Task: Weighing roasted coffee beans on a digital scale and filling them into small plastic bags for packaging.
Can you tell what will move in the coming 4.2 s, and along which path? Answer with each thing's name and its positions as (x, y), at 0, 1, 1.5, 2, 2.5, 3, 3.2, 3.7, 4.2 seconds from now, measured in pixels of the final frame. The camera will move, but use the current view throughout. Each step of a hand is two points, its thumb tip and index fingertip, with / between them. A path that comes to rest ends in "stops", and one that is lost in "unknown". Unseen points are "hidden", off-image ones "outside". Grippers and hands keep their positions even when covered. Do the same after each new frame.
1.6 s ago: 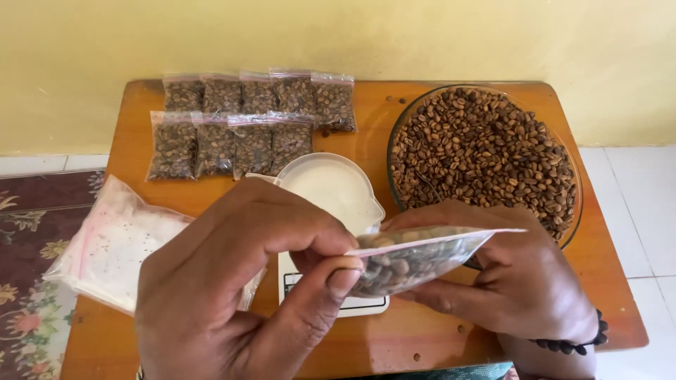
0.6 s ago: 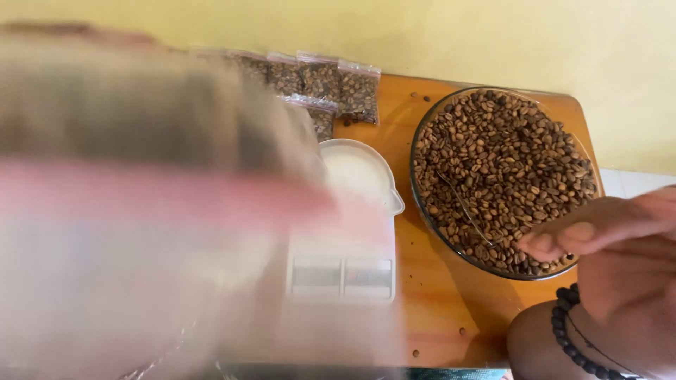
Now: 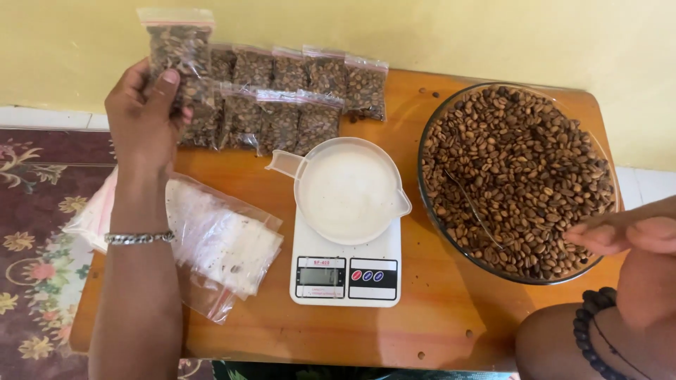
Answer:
small zip bag of coffee beans: (182, 61) (212, 55) (206, 58) stops
metal spoon: (473, 209) (473, 209) (473, 209) (473, 209) (473, 209) (473, 209) (471, 202) (483, 219) (503, 178)
left hand: (174, 72)/(172, 59) (218, 57)/(197, 32) (197, 18)/outside (244, 139)/(274, 121) (302, 201)/(290, 165) (306, 202)/(293, 172) (302, 202)/(293, 172) stops
right hand: (660, 318)/(626, 228) (654, 306)/(645, 238) unknown

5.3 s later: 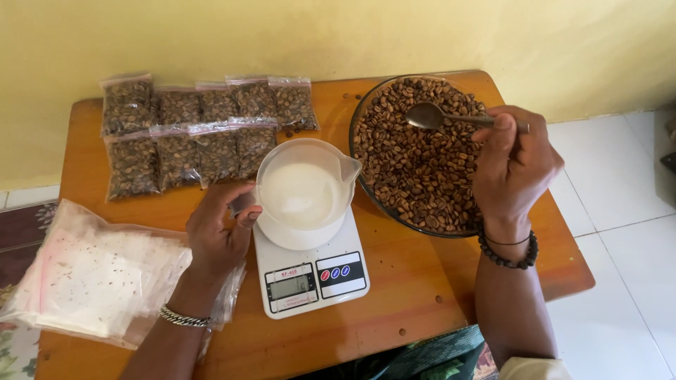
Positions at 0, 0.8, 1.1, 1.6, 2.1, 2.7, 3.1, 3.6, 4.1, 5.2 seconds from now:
metal spoon: (463, 119) (433, 146) (444, 140) (450, 134) (449, 135) (409, 150) (380, 155) (382, 154) (380, 155) (455, 151)
right hand: (510, 115)/(487, 112) (464, 131)/(444, 138) (488, 124)/(464, 130) (502, 118)/(478, 126) (501, 118)/(477, 126) (466, 127)/(440, 138) (437, 131)/(414, 142) (441, 134)/(419, 143) (442, 135)/(419, 144) (536, 149)/(510, 146)

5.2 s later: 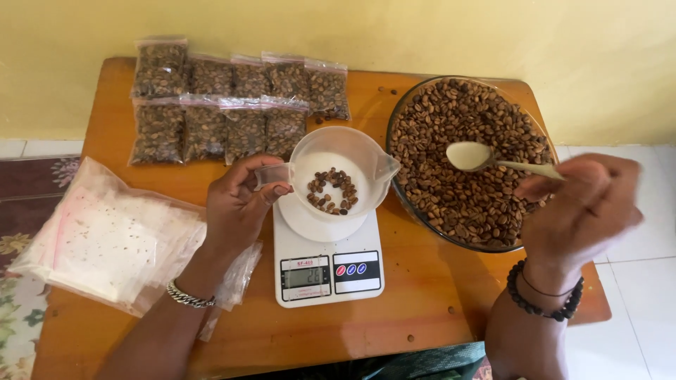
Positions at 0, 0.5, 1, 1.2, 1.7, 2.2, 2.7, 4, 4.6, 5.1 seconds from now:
metal spoon: (507, 164) (470, 166) (457, 167) (452, 164) (466, 159) (477, 147) (479, 149) (466, 160) (436, 164) (436, 162)
right hand: (602, 173)/(566, 166) (504, 158)/(491, 162) (472, 157)/(468, 158) (472, 161)/(470, 162) (497, 153)/(483, 153) (536, 137)/(503, 145) (546, 142)/(517, 146) (545, 150)/(517, 154) (511, 156)/(479, 163) (514, 157)/(480, 162)

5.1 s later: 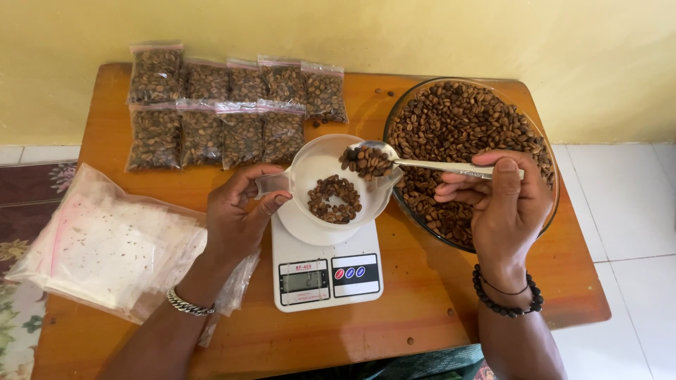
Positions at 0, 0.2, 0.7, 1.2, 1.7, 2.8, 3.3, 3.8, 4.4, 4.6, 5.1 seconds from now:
metal spoon: (433, 165) (433, 165) (433, 165) (441, 167) (459, 162) (460, 163) (471, 158) (470, 156) (479, 151) (478, 149) (488, 148)
left hand: (285, 195)/(278, 174) (285, 195)/(278, 174) (285, 195)/(278, 174) (285, 195)/(278, 173) (253, 193)/(260, 159) (266, 198)/(268, 161) (269, 194)/(273, 170) (278, 194)/(276, 175) stops
right hand: (510, 159)/(476, 164) (510, 159)/(477, 164) (514, 164)/(481, 163) (523, 177)/(491, 171) (544, 168)/(511, 165) (507, 148)/(482, 160) (528, 142)/(501, 155) (528, 146)/(502, 157) (545, 145)/(515, 151) (548, 144)/(518, 151) (555, 143)/(527, 148)

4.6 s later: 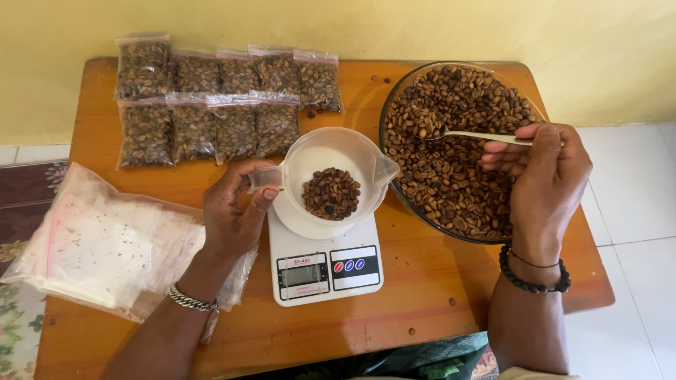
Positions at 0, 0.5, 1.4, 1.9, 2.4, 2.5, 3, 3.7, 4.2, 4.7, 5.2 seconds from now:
metal spoon: (477, 135) (487, 133) (474, 141) (448, 157) (445, 157) (445, 157) (442, 157) (489, 185) (446, 170) (454, 157) (468, 149)
right hand: (550, 128)/(519, 136) (558, 127)/(528, 133) (551, 131)/(521, 141) (529, 147)/(501, 158) (522, 151)/(498, 157) (522, 151)/(497, 157) (522, 159)/(495, 158) (602, 188)/(557, 186) (493, 155)/(480, 163) (510, 145)/(493, 162) (538, 135)/(505, 140)

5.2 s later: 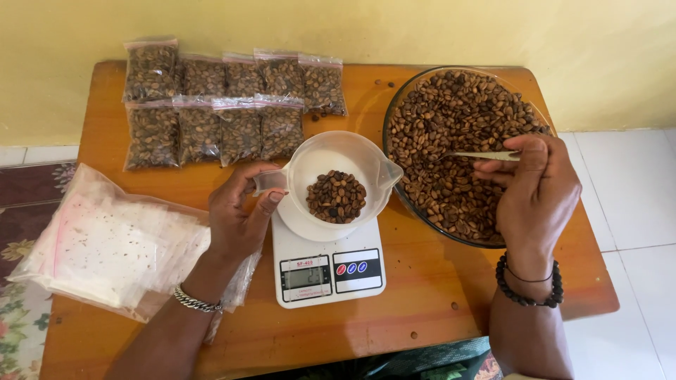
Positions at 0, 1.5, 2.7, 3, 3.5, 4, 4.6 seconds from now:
metal spoon: (471, 154) (479, 150) (486, 152) (487, 152) (472, 163) (448, 170) (437, 173)
right hand: (540, 141)/(508, 145) (553, 131)/(522, 142) (563, 132)/(532, 143) (570, 133)/(535, 146) (569, 142)/(530, 156) (546, 160)/(507, 164) (529, 165)/(496, 169)

